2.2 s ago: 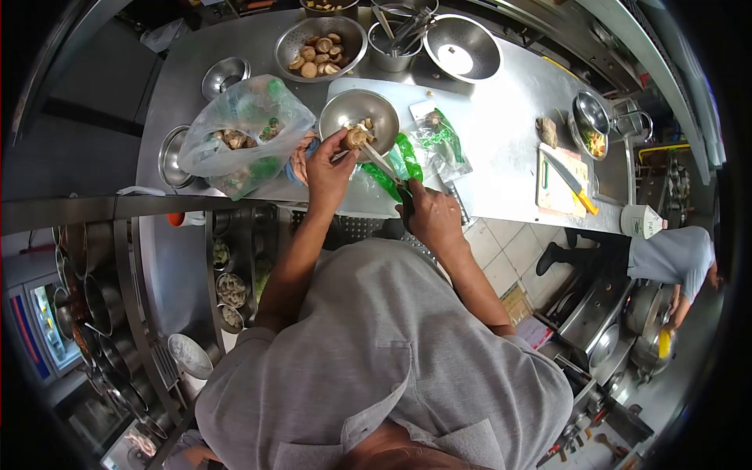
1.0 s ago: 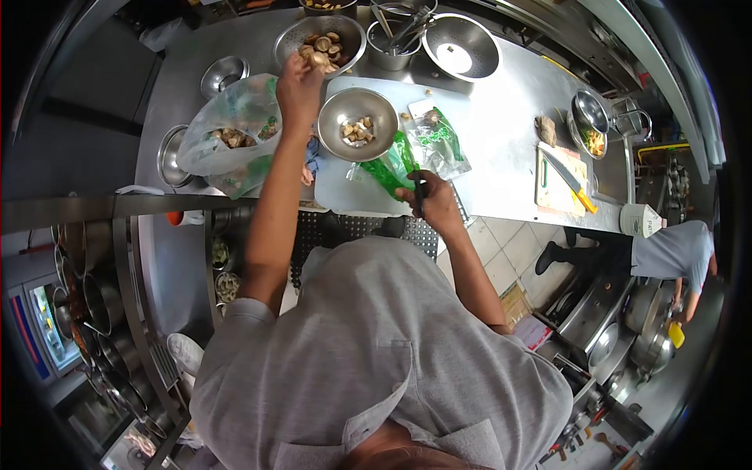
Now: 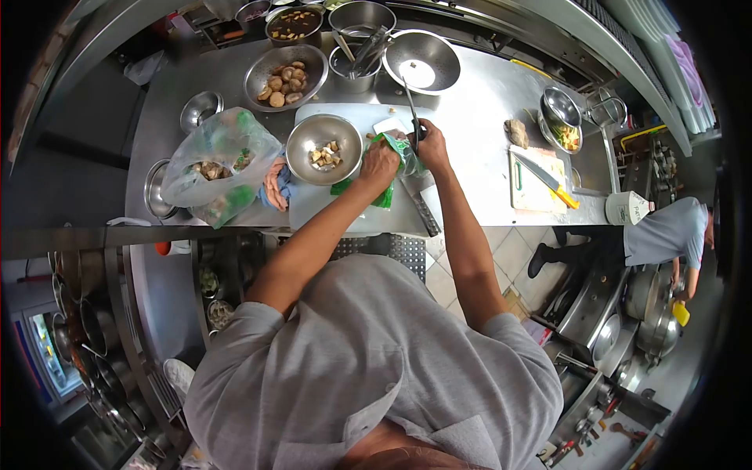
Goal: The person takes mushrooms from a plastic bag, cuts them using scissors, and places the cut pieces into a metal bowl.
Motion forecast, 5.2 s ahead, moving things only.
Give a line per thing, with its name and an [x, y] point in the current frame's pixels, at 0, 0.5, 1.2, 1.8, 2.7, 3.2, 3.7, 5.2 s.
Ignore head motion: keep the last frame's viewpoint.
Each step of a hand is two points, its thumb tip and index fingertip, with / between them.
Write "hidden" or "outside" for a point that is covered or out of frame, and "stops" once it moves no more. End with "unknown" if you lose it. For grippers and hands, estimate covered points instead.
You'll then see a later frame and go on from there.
black-handled scissors: [415, 117] [416, 122] [428, 126] [361, 191] [342, 202] [340, 202] [414, 180] [337, 197]
brown shiitake mushroom: hidden hidden hidden [313, 157] [309, 167] [310, 160] [290, 89] hidden
clear packet with green lettering: [397, 143] [396, 150] [397, 152] [396, 125] stops
left hand: [396, 153]/[401, 138] [390, 155]/[396, 134] [389, 187]/[393, 170] [300, 159]/[310, 150] [307, 165]/[313, 163] [304, 160]/[306, 158] [299, 95]/[303, 97] [220, 197]/[221, 191]
right hand: [408, 136]/[415, 122] [404, 141]/[408, 127] [412, 142]/[423, 129] [359, 217]/[372, 193] [341, 225]/[353, 212] [330, 225]/[342, 223] [394, 195]/[399, 190] [327, 223]/[334, 201]

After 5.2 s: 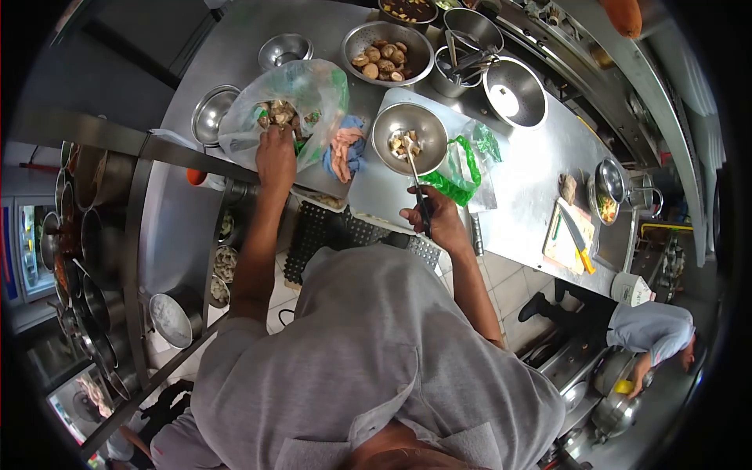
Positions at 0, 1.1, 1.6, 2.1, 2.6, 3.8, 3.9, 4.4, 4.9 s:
black-handled scissors: [418, 192] [414, 193] [403, 193] [401, 192] [398, 196] [399, 192] [399, 192] [403, 196] [403, 188]
full green-printed mushroom packet: [291, 139] [293, 128] [290, 141] [261, 114] [289, 95] [370, 127] [372, 129] [362, 117] [365, 127]
left hand: [287, 146]/[288, 140] [263, 126]/[257, 114] [285, 155]/[284, 125] [258, 125]/[239, 114] [265, 109]/[264, 94] [341, 142]/[342, 123] [343, 143]/[343, 127] [330, 134]/[329, 117] [340, 147]/[336, 127]
right hand: [402, 213]/[411, 194] [404, 221]/[406, 200] [396, 220]/[394, 200] [389, 225]/[393, 205] [399, 223]/[380, 208] [388, 220]/[379, 205] [388, 218]/[382, 203] [404, 219]/[386, 213] [407, 208]/[386, 207]

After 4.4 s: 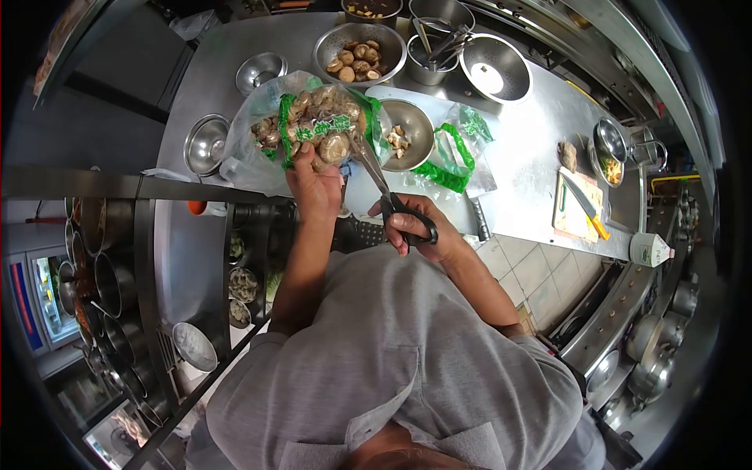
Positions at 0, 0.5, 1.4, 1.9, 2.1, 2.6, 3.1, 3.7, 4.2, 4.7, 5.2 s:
black-handled scissors: [387, 195] [386, 187] [390, 167] [385, 187] [390, 191] [357, 132] [339, 117] [275, 110] [272, 101] [261, 110] [266, 111]
full green-printed mushroom packet: [329, 126] [336, 135] [351, 149] [324, 166] [322, 165] [313, 165] [312, 157] [285, 149] [274, 143] [268, 142] [266, 140]
left hand: [307, 146]/[305, 129] [320, 157]/[314, 138] [343, 176]/[327, 154] [306, 177]/[297, 151] [299, 173]/[289, 152] [297, 173]/[292, 148] [298, 168]/[276, 155] [277, 137]/[272, 132] [268, 134]/[265, 137] [264, 133]/[259, 133] [253, 130]/[248, 125]
right hand: [389, 218]/[374, 214] [391, 207]/[373, 209] [413, 162]/[379, 180] [377, 215]/[382, 201] [394, 226]/[388, 204] [348, 162]/[362, 123] [336, 144]/[344, 115] [287, 124]/[282, 97] [271, 126]/[280, 94] [273, 124]/[269, 104] [285, 119]/[275, 100]

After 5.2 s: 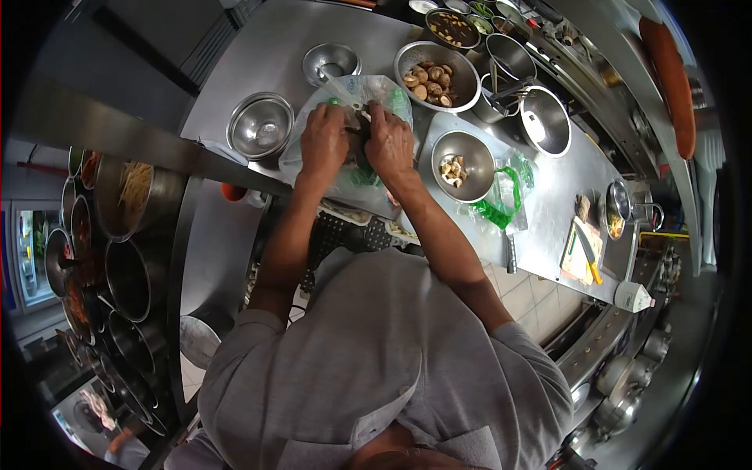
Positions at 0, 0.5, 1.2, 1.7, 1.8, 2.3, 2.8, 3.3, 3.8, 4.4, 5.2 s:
black-handled scissors: [358, 112] [385, 115] [449, 169] [467, 221] [468, 220] [474, 221] [468, 219] [467, 220] [472, 215] stops
brown shiitake mushroom: hidden hidden [351, 131] [417, 158] [430, 165] [447, 175] [451, 176] [451, 172] [459, 173] [459, 173] [466, 174]
left hand: [339, 128]/[340, 121] [313, 113]/[312, 109] [348, 142]/[349, 122] [422, 167]/[416, 146] [432, 171]/[428, 151] [448, 183]/[440, 161] [449, 185]/[446, 165] [450, 183]/[447, 162] [458, 181]/[460, 169] [459, 184]/[460, 171] [468, 181]/[468, 167]
right hand: [376, 127]/[373, 104] [396, 137]/[396, 119] [427, 182]/[443, 163] [453, 239]/[470, 216] [458, 240]/[476, 220] [467, 240]/[484, 224] [460, 240]/[475, 225] [460, 235]/[469, 231] [460, 234]/[478, 223] [462, 237]/[480, 225] [467, 235]/[484, 221]

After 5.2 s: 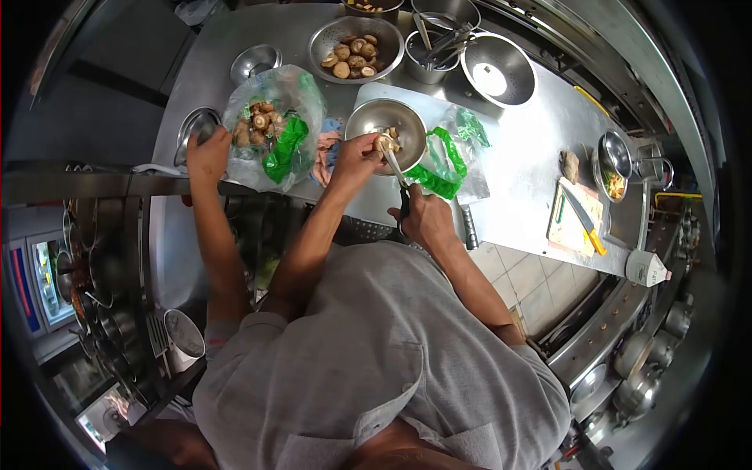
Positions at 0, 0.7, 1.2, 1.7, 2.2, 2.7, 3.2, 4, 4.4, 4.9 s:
black-handled scissors: [403, 186] [401, 187] [408, 187] [412, 189] [414, 177] [401, 182] [401, 189] [389, 185] [388, 194] [395, 188]
brown shiitake mushroom: [383, 143] [381, 142] [383, 141] [377, 139] [378, 135] [376, 139] [368, 141] [374, 143] [371, 142] [370, 134]
left hand: [384, 151]/[387, 136] [380, 149]/[374, 132] [383, 151]/[381, 133] [388, 140]/[383, 119] [369, 137]/[381, 129] [371, 138]/[381, 135] [366, 137]/[366, 135] [374, 142]/[375, 134] [372, 141]/[375, 135] [367, 137]/[362, 124]
right hand: [391, 211]/[414, 192] [392, 207]/[408, 207] [398, 204]/[412, 212] [396, 203]/[405, 200] [411, 199]/[425, 176] [396, 205]/[412, 190] [386, 202]/[397, 192] [379, 210]/[394, 204] [374, 208]/[391, 216] [382, 205]/[400, 197]

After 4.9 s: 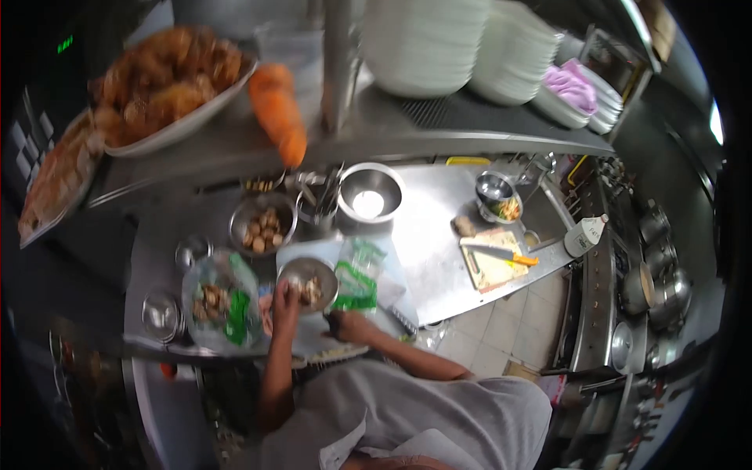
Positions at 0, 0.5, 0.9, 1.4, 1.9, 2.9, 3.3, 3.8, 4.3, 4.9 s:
black-handled scissors: [328, 317] [329, 312] [326, 315] [324, 321] [325, 317] [325, 316] [329, 316] [341, 306] [325, 302] [342, 310]
brown shiitake mushroom: [294, 286] [296, 292] [298, 294] [296, 295] [296, 296] [295, 295] [295, 293] [243, 240] stops
left hand: [292, 289]/[286, 281] [286, 290]/[293, 282] [291, 288]/[302, 290] [290, 288]/[299, 285] [289, 290]/[300, 285] [289, 290]/[296, 283] [296, 293]/[300, 284] [271, 259]/[263, 257] [310, 281]/[310, 272] [214, 301]/[208, 292]
right hand: [323, 333]/[335, 323] [332, 331]/[342, 314] [332, 332]/[339, 318] [320, 338]/[332, 339] [325, 327]/[329, 333] [334, 320]/[330, 331] [328, 333]/[334, 334] [335, 316]/[346, 311] [328, 298]/[321, 317] [338, 333]/[342, 311]

